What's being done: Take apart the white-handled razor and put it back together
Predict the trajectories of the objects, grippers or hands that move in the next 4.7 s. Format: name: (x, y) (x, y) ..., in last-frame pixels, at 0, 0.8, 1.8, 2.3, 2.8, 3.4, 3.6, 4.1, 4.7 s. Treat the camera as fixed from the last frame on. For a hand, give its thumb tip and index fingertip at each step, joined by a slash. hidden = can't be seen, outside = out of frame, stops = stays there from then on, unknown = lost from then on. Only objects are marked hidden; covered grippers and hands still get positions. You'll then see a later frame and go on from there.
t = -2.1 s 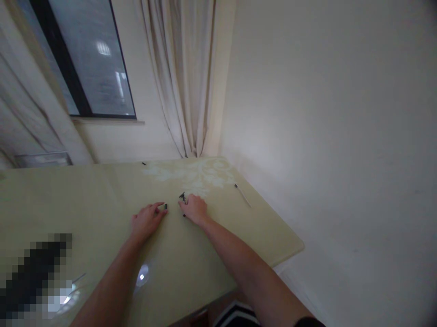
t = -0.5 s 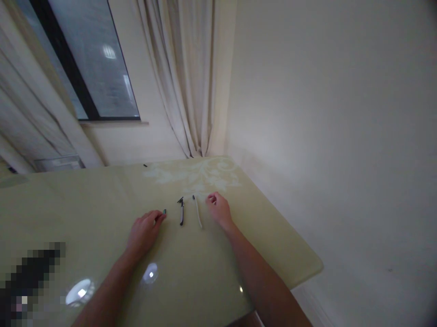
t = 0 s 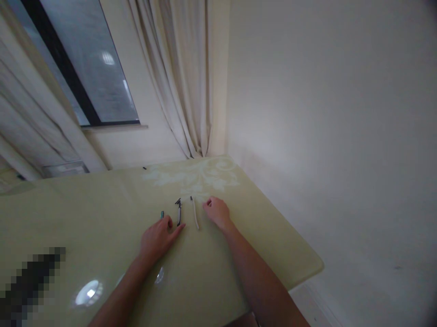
white and black razor handle: (180, 213) (180, 213) (192, 202) (206, 207) (201, 213) (206, 203) (217, 191) (235, 187) (220, 193)
razor blade cartridge: (178, 201) (178, 201) (186, 186) (198, 204) (193, 212) (196, 201) (207, 203) (223, 203) hidden
left hand: (182, 222)/(171, 229) (183, 222)/(173, 231) (191, 221)/(188, 230) (201, 211)/(200, 203) (196, 218)/(194, 208) (197, 205)/(196, 196) (209, 207)/(207, 198) (221, 207)/(219, 198) (162, 218)/(160, 210)
right hand: (206, 204)/(207, 206) (205, 204)/(207, 206) (191, 196)/(186, 200) (205, 204)/(204, 216) (199, 212)/(208, 221) (206, 201)/(212, 213) (218, 186)/(214, 196) (232, 182)/(232, 187) (216, 191)/(218, 194)

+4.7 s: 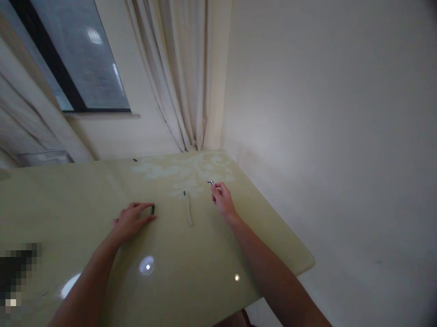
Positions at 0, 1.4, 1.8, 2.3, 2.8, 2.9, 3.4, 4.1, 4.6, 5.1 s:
white and black razor handle: (214, 188) (194, 214) (196, 210) stops
razor blade cartridge: (153, 210) (179, 216) (181, 210) stops
left hand: (153, 213)/(151, 205) (185, 210)/(184, 222) (185, 212)/(188, 205) (183, 212)/(184, 200) (185, 216)/(183, 201) stops
right hand: (211, 186)/(212, 189) (190, 216)/(185, 211) (190, 212)/(188, 204) (191, 209)/(190, 208) (190, 211)/(186, 208) (190, 210)/(186, 208) (191, 210)/(186, 208) (191, 211)/(186, 207) (190, 213)/(186, 211) (189, 211)/(186, 212)

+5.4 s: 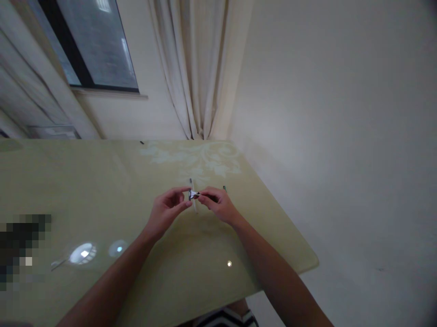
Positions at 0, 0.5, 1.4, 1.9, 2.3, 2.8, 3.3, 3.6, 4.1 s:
white and black razor handle: (204, 196) (206, 197) (238, 185) (235, 189) hidden hidden hidden (238, 191) (238, 191)
razor blade cartridge: (225, 188) (225, 188) (225, 188) (225, 188) (225, 188) (225, 188) (221, 190) (197, 204) (193, 200)
razor blade cartridge: (190, 195) (192, 196) (232, 176) (232, 180) hidden hidden hidden (233, 180) (233, 180)
white toothbrush: (193, 192) (193, 192) (193, 192) (191, 195) (196, 184) (236, 188) (245, 182) (225, 191) (208, 200)
left hand: (191, 202)/(190, 189) (193, 202)/(192, 189) (200, 214)/(197, 206) (190, 207)/(182, 216) (190, 201)/(184, 211) (209, 209)/(204, 214) (222, 193)/(219, 189) (198, 204)/(196, 197) (197, 206)/(191, 194)
right hand: (198, 198)/(195, 199) (198, 198)/(195, 198) (233, 180)/(234, 184) (232, 185)/(235, 188) (227, 175)/(226, 185) (236, 167)/(229, 182) (245, 166)/(236, 177) (216, 175)/(215, 187) (194, 197)/(195, 202)

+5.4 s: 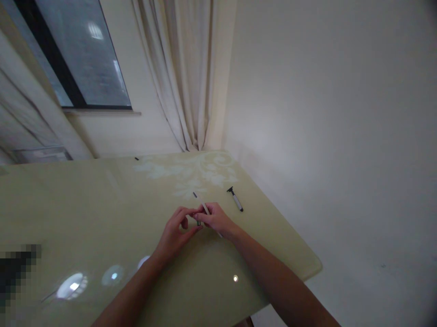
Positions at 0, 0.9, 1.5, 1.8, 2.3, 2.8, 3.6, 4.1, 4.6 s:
razor blade cartridge: (198, 221) (187, 210) (189, 212) (188, 210) (187, 210) stops
left hand: (198, 224)/(197, 211) (191, 213)/(186, 204) (192, 214)/(186, 204) (191, 214)/(186, 204) (191, 214)/(186, 204) (191, 214)/(185, 204) stops
right hand: (191, 214)/(195, 217) (196, 210)/(206, 224) (196, 212)/(203, 225) (196, 212)/(202, 224) stops

